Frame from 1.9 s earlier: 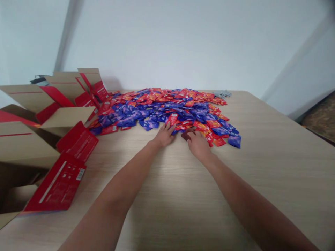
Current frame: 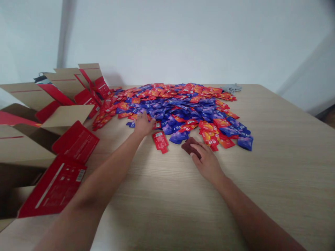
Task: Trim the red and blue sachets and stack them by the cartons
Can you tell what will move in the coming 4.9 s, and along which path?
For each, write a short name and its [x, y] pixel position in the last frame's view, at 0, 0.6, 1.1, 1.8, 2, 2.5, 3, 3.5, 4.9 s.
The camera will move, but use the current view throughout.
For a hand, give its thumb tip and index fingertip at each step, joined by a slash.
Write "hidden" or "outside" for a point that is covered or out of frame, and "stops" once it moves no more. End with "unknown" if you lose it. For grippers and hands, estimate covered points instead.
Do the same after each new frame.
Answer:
brown folded cloth: [190, 146] [190, 147] [190, 146] [194, 146] [190, 154] [175, 169] [175, 161] [186, 148] [177, 164]
red sachet: [160, 142] [167, 152] [169, 153] [179, 174] [179, 170] [177, 170] [177, 176] [178, 170] [180, 168]
left hand: [154, 119]/[147, 112] [171, 161]/[171, 147] [169, 151]/[170, 152] [178, 184]/[175, 176] [178, 177]/[175, 177] [170, 174]/[168, 174] [171, 175]/[170, 168] [172, 176]/[172, 168] [177, 184]/[178, 187]
right hand: [193, 153]/[190, 145] [194, 152]/[191, 144] [194, 153]/[191, 145] [196, 152]/[195, 144] [192, 163]/[189, 152] [180, 180]/[174, 172] [178, 170]/[174, 166] [189, 155]/[186, 150] [180, 173]/[174, 167]

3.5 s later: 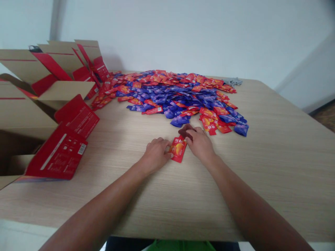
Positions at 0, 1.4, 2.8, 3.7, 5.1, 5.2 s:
brown folded cloth: [185, 131] [177, 142] [176, 140] [181, 134] [192, 131] [192, 131]
left hand: [171, 155]/[172, 147] [176, 160]/[177, 164] [179, 160]/[177, 160] [181, 161]/[178, 159] [183, 160]/[178, 151] [182, 158]/[178, 152]
right hand: [188, 137]/[186, 133] [180, 151]/[174, 145] [179, 148]/[173, 143] [183, 141]/[180, 134] [195, 138]/[193, 133] [195, 138]/[193, 132]

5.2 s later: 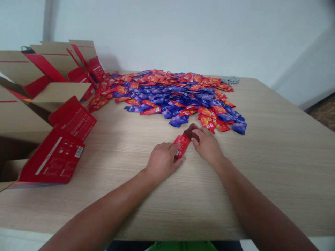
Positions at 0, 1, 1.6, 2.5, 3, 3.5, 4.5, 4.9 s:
brown folded cloth: [191, 131] [193, 132] [191, 132] [191, 132] [192, 132] [174, 146] [173, 143] [185, 131]
red sachet: [181, 146] [180, 143] [134, 130] [112, 135] stops
blue sachet: hidden [177, 122] [177, 122] [169, 121] [172, 146] [176, 148] [176, 151] [176, 148]
left hand: [181, 159]/[177, 152] [179, 155]/[184, 142] [133, 134]/[132, 133] [172, 125]/[167, 123] [168, 150]/[162, 149] [171, 155]/[167, 150] stops
right hand: [194, 138]/[192, 132] [194, 137]/[192, 132] [194, 138]/[192, 132] [194, 138]/[192, 131] [194, 138]/[192, 132] [177, 153]/[171, 148] [177, 149]/[171, 145] [187, 136]/[185, 130]

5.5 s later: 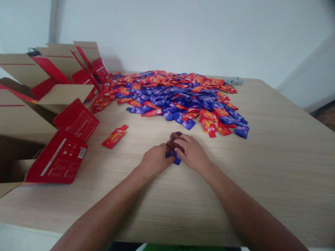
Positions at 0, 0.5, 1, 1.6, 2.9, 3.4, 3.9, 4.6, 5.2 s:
brown folded cloth: [175, 141] [187, 139] [184, 138] [190, 134] [184, 136] [183, 137] [188, 135] stops
blue sachet: [175, 154] [177, 151] [176, 151] [170, 143] [176, 149] [176, 149] [178, 146] [120, 129] [130, 132]
left hand: [172, 157]/[167, 153] [173, 158]/[167, 154] [173, 158]/[167, 154] [169, 149]/[167, 150] [175, 172]/[172, 176] [173, 168]/[172, 173] [176, 155]/[174, 144] [116, 130]/[115, 126] [163, 123]/[155, 111]
right hand: [177, 149]/[173, 144] [188, 145]/[185, 137] [187, 146]/[183, 141] [190, 138]/[189, 133] [186, 144]/[182, 136] [186, 144]/[182, 137] [190, 140]/[188, 135] stops

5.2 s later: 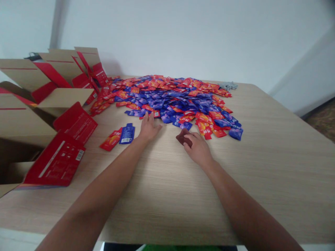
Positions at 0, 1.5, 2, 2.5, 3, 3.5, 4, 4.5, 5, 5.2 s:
brown folded cloth: [184, 137] [172, 148] [175, 138] [171, 147] [179, 138] [179, 137] [183, 137] [184, 137] [177, 142] [179, 138]
red sachet: [152, 115] [168, 160] [171, 153] [168, 158] [171, 154] [170, 158] [177, 149] [178, 154] [180, 158] [178, 154]
left hand: [161, 126]/[153, 114] [168, 156]/[172, 158] [168, 155]/[167, 153] [167, 156]/[166, 154] [169, 158]/[168, 149] [171, 156]/[169, 149] [176, 150]/[174, 150] [178, 162]/[178, 161] [179, 164]/[181, 166] [179, 165]/[180, 170]
right hand: [186, 143]/[184, 137] [176, 154]/[171, 147] [178, 145]/[175, 140] [175, 155]/[169, 150] [181, 145]/[178, 140] [183, 143]/[180, 139] [184, 142]/[183, 136] [184, 144]/[182, 137] [180, 148]/[175, 144] [181, 143]/[178, 139]

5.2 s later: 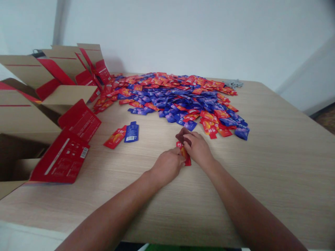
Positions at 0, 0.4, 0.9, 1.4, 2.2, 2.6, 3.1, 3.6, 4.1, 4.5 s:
brown folded cloth: [183, 136] [181, 146] [186, 138] [182, 148] [181, 140] [180, 140] [184, 137] stops
red sachet: [184, 153] [185, 157] [183, 153] [184, 157] [178, 151] [176, 152] [135, 129] [129, 130] [124, 131] [124, 131]
left hand: [184, 164]/[185, 169] [183, 164]/[184, 169] [182, 163]/[181, 167] [183, 161]/[180, 165] [184, 160]/[174, 150] [176, 153]/[173, 151] [135, 133]/[130, 126] unknown
right hand: [186, 142]/[182, 138] [186, 153]/[179, 148] [188, 144]/[184, 138] [187, 156]/[180, 152] [186, 149]/[181, 142] [184, 148]/[180, 142] [187, 144]/[184, 137] stops

